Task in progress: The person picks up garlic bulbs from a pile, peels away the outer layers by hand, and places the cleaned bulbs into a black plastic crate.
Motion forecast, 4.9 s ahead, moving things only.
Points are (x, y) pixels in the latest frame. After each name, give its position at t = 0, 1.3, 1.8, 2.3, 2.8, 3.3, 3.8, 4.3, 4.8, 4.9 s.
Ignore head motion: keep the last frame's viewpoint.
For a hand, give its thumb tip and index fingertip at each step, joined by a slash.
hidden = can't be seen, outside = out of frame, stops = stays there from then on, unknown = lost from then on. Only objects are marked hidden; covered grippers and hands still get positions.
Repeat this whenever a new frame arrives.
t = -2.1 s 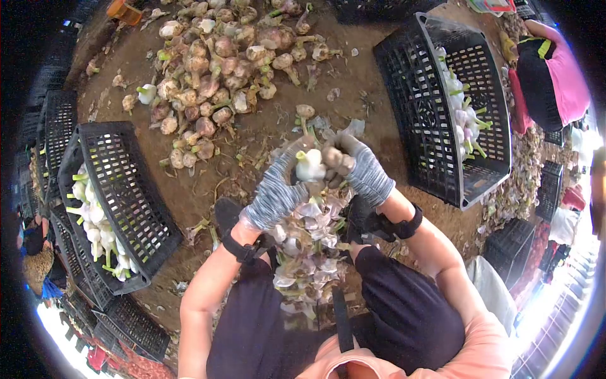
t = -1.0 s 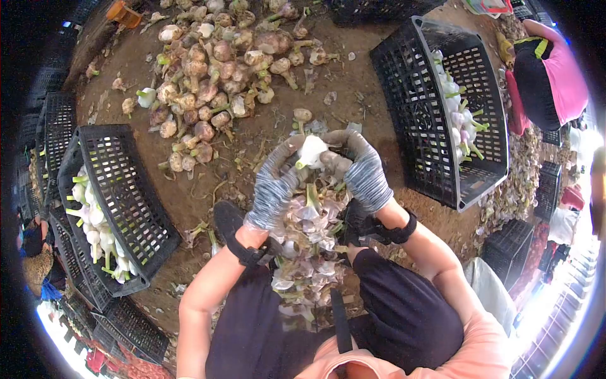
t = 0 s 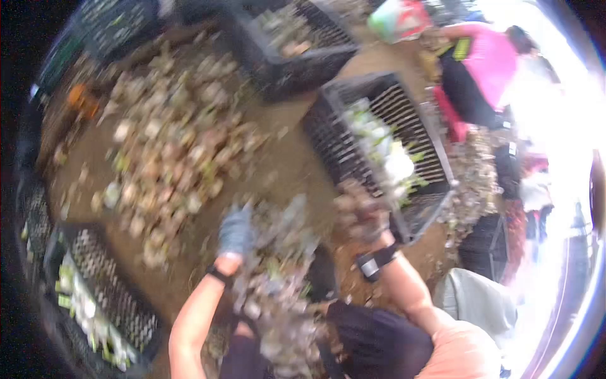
small garlic bulb with long green stem: hidden (266, 250) (259, 256) (254, 257) (246, 258) (245, 253) (244, 257) (250, 256) (241, 258) (248, 263)
left hand: (254, 225)/(251, 198) (281, 263)/(260, 227) (274, 266)/(258, 235) (269, 263)/(261, 238) (234, 235)/(256, 243) (254, 251)/(251, 233) (265, 264)/(252, 233) (265, 262)/(256, 233) (258, 257)/(252, 234) (263, 263)/(257, 238)
right hand: (377, 199)/(342, 190) (279, 238)/(272, 233) (274, 243)/(267, 234) (274, 244)/(269, 238) (268, 260)/(262, 249) (274, 245)/(268, 236) (267, 250)/(264, 233) (271, 242)/(270, 236) (277, 242)/(272, 239) (291, 225)/(286, 227)

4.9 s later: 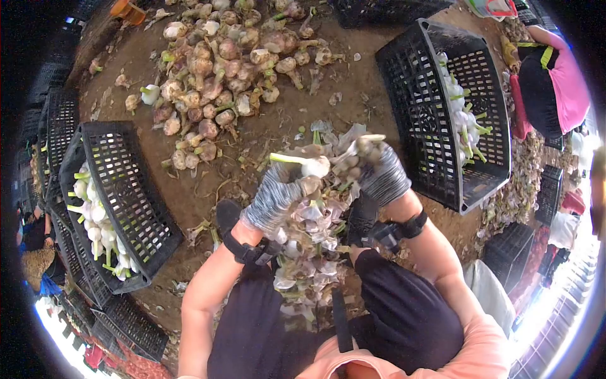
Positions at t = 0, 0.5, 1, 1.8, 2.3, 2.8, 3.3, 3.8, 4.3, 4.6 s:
small garlic bulb with long green stem: (315, 167) (317, 168) (315, 167) (314, 160) (316, 162) (313, 162) (471, 116) stops
large garlic bulb with thick stem: (243, 104) (243, 104) (243, 104) (243, 104) (243, 104) (243, 104) (237, 100) (304, 147) (303, 159) (302, 168)
left hand: (317, 180)/(315, 151) (326, 187)/(319, 153) (328, 188)/(316, 154) (305, 159)/(310, 145) (310, 168)/(311, 154) (303, 164)/(306, 150) (251, 117)/(239, 94) (310, 166)/(300, 134) (315, 184)/(298, 139) (306, 183)/(303, 150)
right hand: (358, 146)/(351, 148) (329, 161)/(330, 160) (331, 173)/(332, 158) (344, 165)/(338, 159) (331, 170)/(336, 159) (330, 172)/(324, 151) (438, 133)/(399, 113) (310, 135)/(311, 123) (320, 149)/(319, 145) (326, 158)/(321, 153)

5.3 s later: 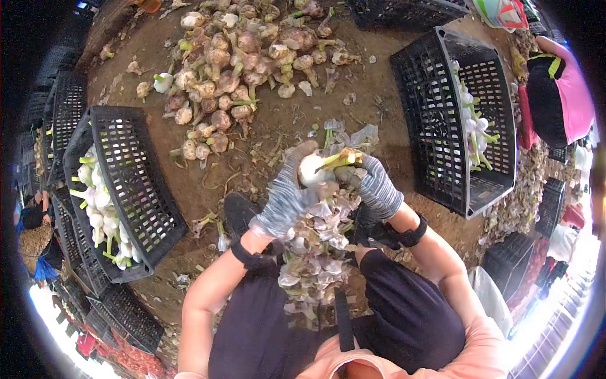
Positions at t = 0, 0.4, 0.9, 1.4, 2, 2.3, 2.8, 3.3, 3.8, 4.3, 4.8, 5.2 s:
large garlic bulb with thick stem: (314, 171) (327, 173) (321, 164) (323, 167) (326, 168) (325, 177) (330, 161) (330, 168) (331, 168) (317, 163) (320, 168) (320, 161)
left hand: (325, 178)/(316, 148) (321, 183)/(328, 154) (334, 184)/(320, 148) (329, 183)/(322, 149) (328, 186)/(317, 149) (312, 185)/(318, 151) (331, 180)/(320, 143) (325, 184)/(323, 161) (326, 187)/(324, 168) (296, 166)/(303, 152) (306, 169)/(306, 151) (311, 167)/(312, 156)
right hand: (338, 174)/(332, 162) (365, 154)/(360, 139) (334, 176)/(332, 154) (355, 147)/(342, 146) (346, 170)/(344, 165) (362, 150)/(365, 145) (343, 156)/(340, 154) (340, 162)/(341, 156) (344, 163)/(343, 160) (352, 180)/(353, 168) (330, 161)/(333, 159) (332, 154)/(334, 154)

